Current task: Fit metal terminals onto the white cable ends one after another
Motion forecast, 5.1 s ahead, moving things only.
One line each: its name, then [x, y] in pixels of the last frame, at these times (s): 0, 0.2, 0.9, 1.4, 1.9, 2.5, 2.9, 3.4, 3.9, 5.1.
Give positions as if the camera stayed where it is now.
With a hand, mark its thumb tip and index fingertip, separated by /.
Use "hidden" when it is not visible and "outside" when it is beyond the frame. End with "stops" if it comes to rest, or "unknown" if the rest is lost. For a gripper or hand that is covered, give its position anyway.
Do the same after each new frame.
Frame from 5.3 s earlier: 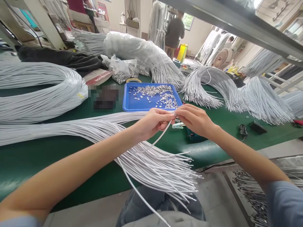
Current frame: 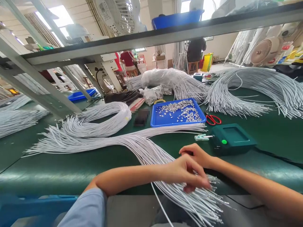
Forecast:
left hand: [209, 182]/[207, 185] [194, 142]/[193, 144] [192, 140]/[191, 140] [194, 141]/[191, 140] [195, 143]/[190, 142] [196, 144]/[190, 142] [196, 146]/[191, 143] [195, 143]/[193, 142] stops
right hand: [184, 156]/[182, 159] [187, 142]/[187, 145] [190, 137]/[187, 130] [191, 135]/[191, 133] [190, 137]/[191, 129] [194, 136]/[193, 129] [191, 138]/[191, 130] [192, 138]/[192, 132] [193, 135]/[193, 128] [193, 135]/[193, 132]

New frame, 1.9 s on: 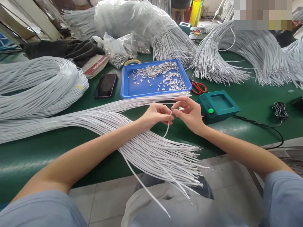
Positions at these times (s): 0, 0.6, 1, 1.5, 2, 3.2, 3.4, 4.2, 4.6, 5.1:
right hand: [172, 111]/[174, 101] [176, 109]/[176, 101] [173, 112]/[174, 103] [174, 112]/[174, 105] [176, 108]/[175, 100] [175, 108]/[176, 104] [174, 110]/[171, 101] [175, 107]/[174, 107] [173, 108]/[175, 101] [178, 107]/[177, 103]

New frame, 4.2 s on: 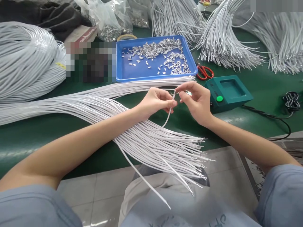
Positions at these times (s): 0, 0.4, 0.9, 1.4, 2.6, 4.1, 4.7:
white cable: [168, 119] [168, 118] [167, 117] [167, 117] [168, 121] [155, 120] [162, 117]
left hand: [183, 107]/[174, 105] [184, 108]/[174, 106] [183, 99]/[176, 102] [182, 99]/[176, 101] [184, 106]/[177, 106] [174, 97]/[174, 102] [178, 97]/[178, 103]
right hand: [178, 93]/[178, 92] [176, 94]/[179, 85] [181, 93]/[181, 88] [183, 93]/[177, 87] [173, 97]/[174, 86] [178, 100]/[186, 105] [179, 92]/[173, 85]

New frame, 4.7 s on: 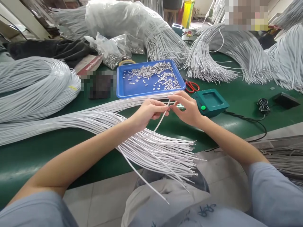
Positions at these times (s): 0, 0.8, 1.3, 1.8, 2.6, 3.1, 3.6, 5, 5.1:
white cable: [159, 125] [161, 126] [164, 127] [164, 127] [164, 127] [163, 127] hidden hidden hidden
white cable: hidden hidden hidden hidden hidden hidden hidden [157, 128] [157, 120]
left hand: [170, 109]/[170, 113] [168, 111]/[171, 107] [171, 116]/[172, 110] [171, 114]/[169, 109] [171, 115]/[167, 110] [172, 117]/[172, 107] [178, 141]/[179, 143] [174, 114]/[171, 118] [169, 106]/[168, 109]
right hand: [171, 105]/[165, 101] [172, 106]/[171, 108] [185, 108]/[183, 104] [185, 108]/[187, 110] [183, 100]/[180, 99] [191, 89]/[189, 97] [191, 87]/[188, 96] [190, 88]/[185, 86] [177, 94]/[174, 89]

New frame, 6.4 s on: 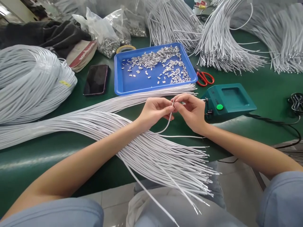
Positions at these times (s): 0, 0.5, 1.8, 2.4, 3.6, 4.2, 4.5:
right hand: [175, 104]/[175, 106] [173, 104]/[175, 97] [177, 104]/[171, 95] [179, 102]/[171, 99] [172, 104]/[175, 108] [178, 101]/[171, 101] [177, 101]/[174, 103]

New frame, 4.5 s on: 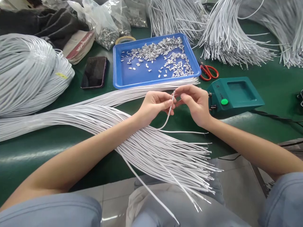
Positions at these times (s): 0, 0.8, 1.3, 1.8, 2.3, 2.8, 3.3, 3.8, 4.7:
white cable: [166, 121] [166, 123] [167, 121] [167, 122] [161, 118] [162, 125] [162, 122] [161, 118] [167, 121]
left hand: [180, 103]/[176, 104] [181, 104]/[177, 106] [180, 102]/[177, 103] [182, 104]/[176, 104] [172, 100]/[174, 105] [182, 103]/[178, 107] [182, 104]/[179, 111] [171, 93]/[173, 97] [173, 106]/[175, 99]
right hand: [179, 94]/[175, 97] [175, 97]/[173, 98] [177, 94]/[175, 100] [175, 97]/[175, 102] [177, 102]/[182, 107] [182, 96]/[179, 85] [181, 96]/[179, 103] [172, 102]/[169, 103] [198, 98]/[197, 94]

